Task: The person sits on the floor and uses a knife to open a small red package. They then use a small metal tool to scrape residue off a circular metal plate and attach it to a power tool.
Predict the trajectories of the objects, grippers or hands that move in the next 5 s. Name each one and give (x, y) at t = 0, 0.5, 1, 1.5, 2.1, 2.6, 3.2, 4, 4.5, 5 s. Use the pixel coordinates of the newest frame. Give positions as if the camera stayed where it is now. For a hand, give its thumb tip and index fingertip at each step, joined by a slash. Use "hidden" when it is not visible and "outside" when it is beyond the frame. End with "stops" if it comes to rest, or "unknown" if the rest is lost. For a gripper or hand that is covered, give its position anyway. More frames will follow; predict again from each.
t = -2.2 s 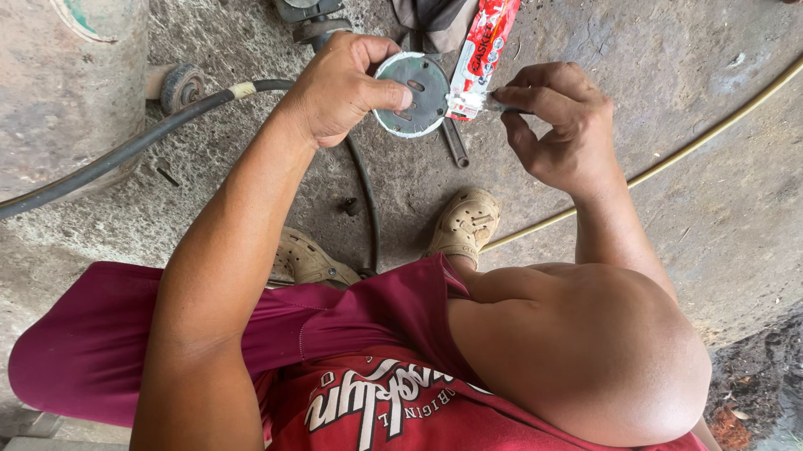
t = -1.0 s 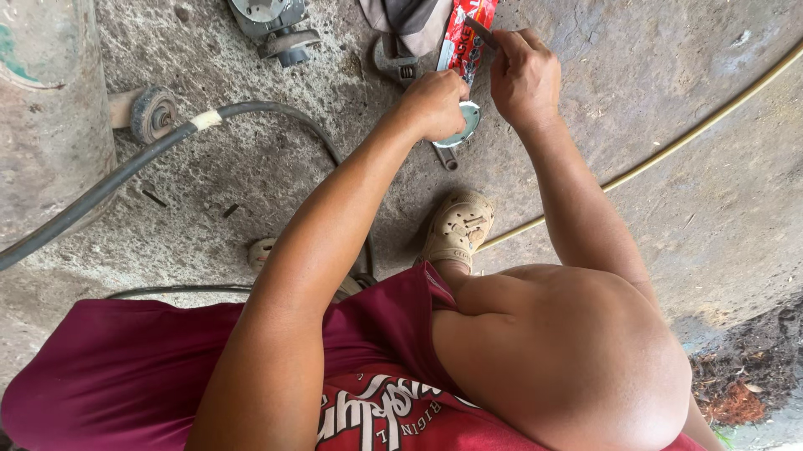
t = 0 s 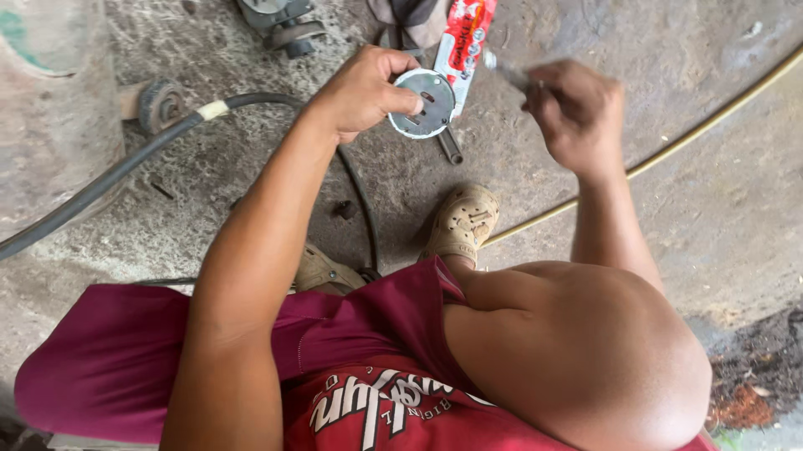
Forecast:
round metal plate with slots: (422, 103) (389, 99) (391, 94) (395, 91) (390, 82) (389, 77) (393, 105) (448, 114) (446, 115) (436, 112)
small flat metal knife blade: (514, 76) (469, 113) (482, 107) (480, 108) (475, 115) (475, 114) (492, 97) (492, 24) (484, 31) (505, 50)
left hand: (426, 110)/(441, 88) (383, 107)/(401, 83) (388, 101)/(402, 79) (391, 98)/(406, 76) (387, 91)/(404, 63) (386, 86)/(401, 61) (388, 115)/(406, 96) (455, 108)/(463, 98) (450, 105)/(452, 101) (438, 116)/(449, 103)
right hand: (542, 82)/(526, 78) (488, 125)/(480, 107) (494, 118)/(489, 100) (499, 119)/(490, 103) (491, 128)/(485, 110) (498, 129)/(487, 110) (510, 109)/(499, 91) (515, 36)/(499, 19) (502, 43)/(492, 28) (524, 62)/(512, 54)

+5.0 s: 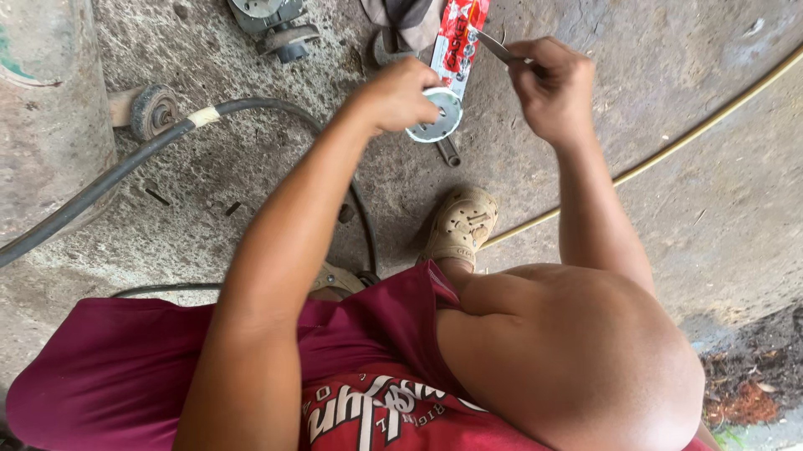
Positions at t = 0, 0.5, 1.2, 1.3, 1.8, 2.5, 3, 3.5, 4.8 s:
round metal plate with slots: (432, 114) (393, 122) (396, 124) (395, 124) (420, 125) (445, 139) (432, 128) (431, 143) (448, 132)
small flat metal knife blade: (501, 50) (470, 118) (480, 115) (478, 119) (517, 28) (480, 21) (515, 64) (529, 46) (570, 54)
red gasket maker package: (458, 40) (458, 40) (458, 40) (458, 40) (458, 40) (451, 49) (486, 53) (482, 93) (488, 69)
left hand: (434, 118)/(445, 105) (387, 129)/(403, 114) (389, 132)/(406, 116) (391, 132)/(406, 117) (417, 131)/(433, 114) (437, 130)/(442, 130) (428, 127)/(432, 106) (429, 148)/(454, 113) (444, 136)/(455, 113)
right hand: (520, 62)/(508, 54) (490, 130)/(479, 108) (509, 124)/(497, 112) (502, 127)/(495, 116) (501, 46)/(522, 30) (448, 45)/(464, 29) (475, 55)/(483, 55) (477, 65)/(475, 54) (516, 58)/(534, 34)

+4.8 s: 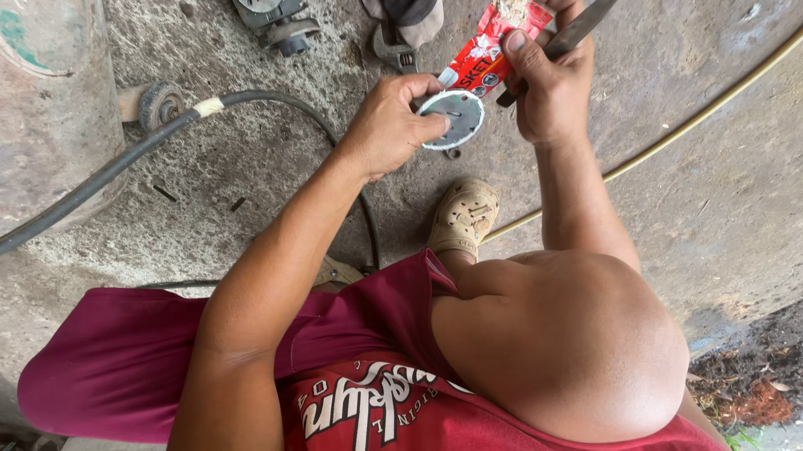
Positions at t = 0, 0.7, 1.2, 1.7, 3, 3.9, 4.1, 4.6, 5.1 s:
round metal plate with slots: (449, 119) (445, 129) (449, 138) (437, 106) (467, 92) (466, 92) (442, 89) (400, 72) (407, 83)
small flat metal knife blade: (567, 38) (545, 60) (543, 63) hidden hidden (491, 9) (519, 16) (521, 77) (504, 87)
red gasket maker package: (487, 53) (485, 62) (481, 72) hidden (461, 22) stops
left hand: (445, 123)/(455, 100) (439, 134)/(447, 117) (441, 143)/(448, 122) (436, 108)/(441, 81) (477, 88)/(479, 68) (474, 89)/(475, 73) (447, 89)/(455, 69) (395, 79)/(407, 57) (404, 91)/(420, 72)
right hand: (515, 42)/(531, 19) (476, 88)/(503, 46) (470, 79)/(489, 41) unknown

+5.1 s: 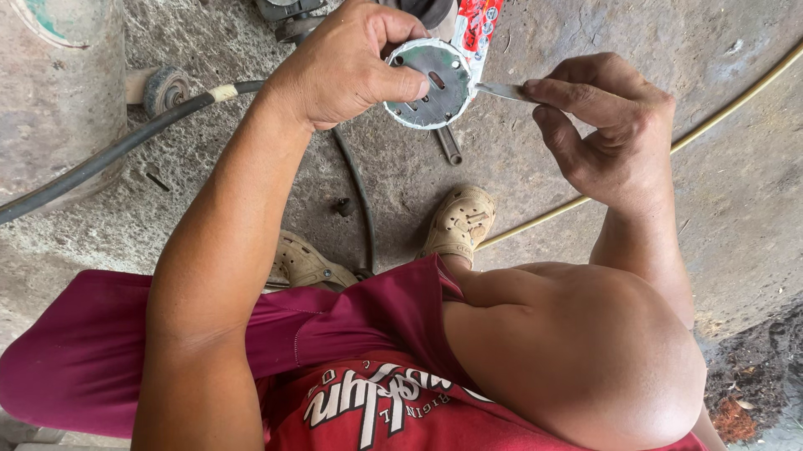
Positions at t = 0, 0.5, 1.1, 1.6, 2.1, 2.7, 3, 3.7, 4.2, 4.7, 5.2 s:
round metal plate with slots: (427, 84) (426, 85) (427, 85) (425, 84) (421, 66) (416, 83) (415, 92) (421, 103) (419, 107) (419, 108) (415, 52)
small flat metal knife blade: (521, 94) (522, 87) (519, 91) (522, 101) (504, 114) (511, 91) (514, 84) (504, 89) (509, 89) (505, 101) (561, 83)
left hand: (424, 91)/(440, 74) (422, 92)/(441, 74) (423, 93)/(441, 75) (420, 91)/(436, 72) (416, 76)/(441, 33) (413, 91)/(432, 69) (411, 101)/(437, 76) (415, 110)/(438, 93) (416, 114)/(438, 98) (417, 115)/(439, 99) (411, 54)/(417, 38)
right hand: (544, 108)/(533, 93) (545, 106)/(540, 87) (547, 105)/(533, 90) (537, 118)/(535, 98) (515, 128)/(515, 110) (535, 112)/(525, 89) (533, 99)/(522, 82) (532, 103)/(520, 87) (543, 100)/(524, 85) (540, 107)/(522, 95) (573, 96)/(561, 91)

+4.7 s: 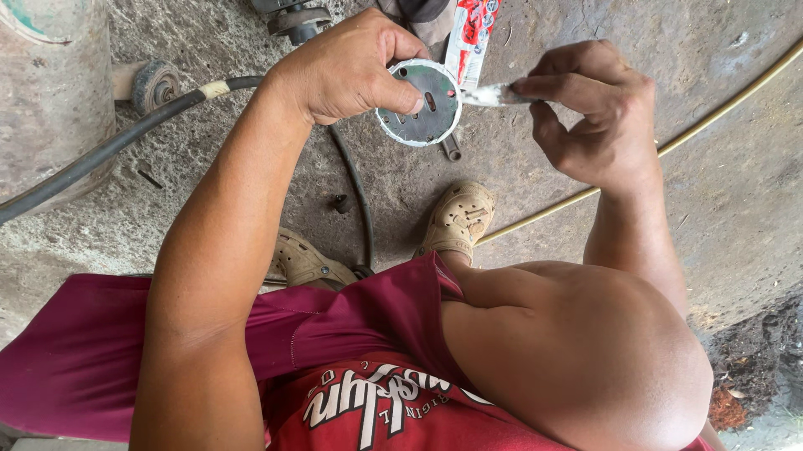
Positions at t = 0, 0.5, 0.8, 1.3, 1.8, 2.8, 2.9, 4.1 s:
round metal plate with slots: (418, 103) (414, 45) (404, 25) (413, 24) (416, 28) (366, 42) (358, 42) outside
small flat metal knife blade: (507, 95) (564, 77) (514, 98) (494, 86) (508, 68) (502, 39) (499, 38) hidden
left hand: (416, 110)/(439, 93) (410, 47)/(416, 30) (397, 19)/outside (403, 27)/(405, 5) (404, 28)/(410, 2) (358, 51)/(354, 32) (350, 50)/(343, 33) outside
right hand: (542, 102)/(524, 89) (576, 90)/(564, 85) (534, 101)/(519, 94) (495, 105)/(498, 78) (501, 89)/(513, 69) (507, 34)/(503, 24) (506, 32)/(503, 20) unknown

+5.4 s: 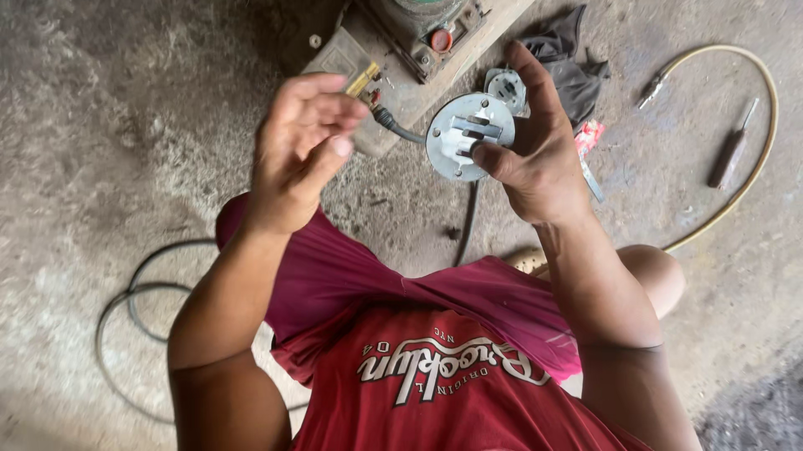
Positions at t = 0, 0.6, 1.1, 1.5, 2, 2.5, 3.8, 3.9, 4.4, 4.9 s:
round metal plate with slots: (470, 137) (532, 182) (507, 280) (623, 231) (487, 97) (445, 9) outside (437, 1) outside outside
left hand: (356, 146)/(343, 87) (473, 234)/(467, 212) (497, 311)/(444, 310) (594, 256)/(560, 259) (467, 116)/(459, 112) (416, 23)/(412, 27) outside outside outside outside
right hand: (485, 153)/(511, 50) (606, 211)/(626, 16) (572, 357)/outside (690, 291)/outside (516, 109)/outside outside (439, 7)/outside (442, 13)/outside (447, 19)/outside (443, 17)/outside

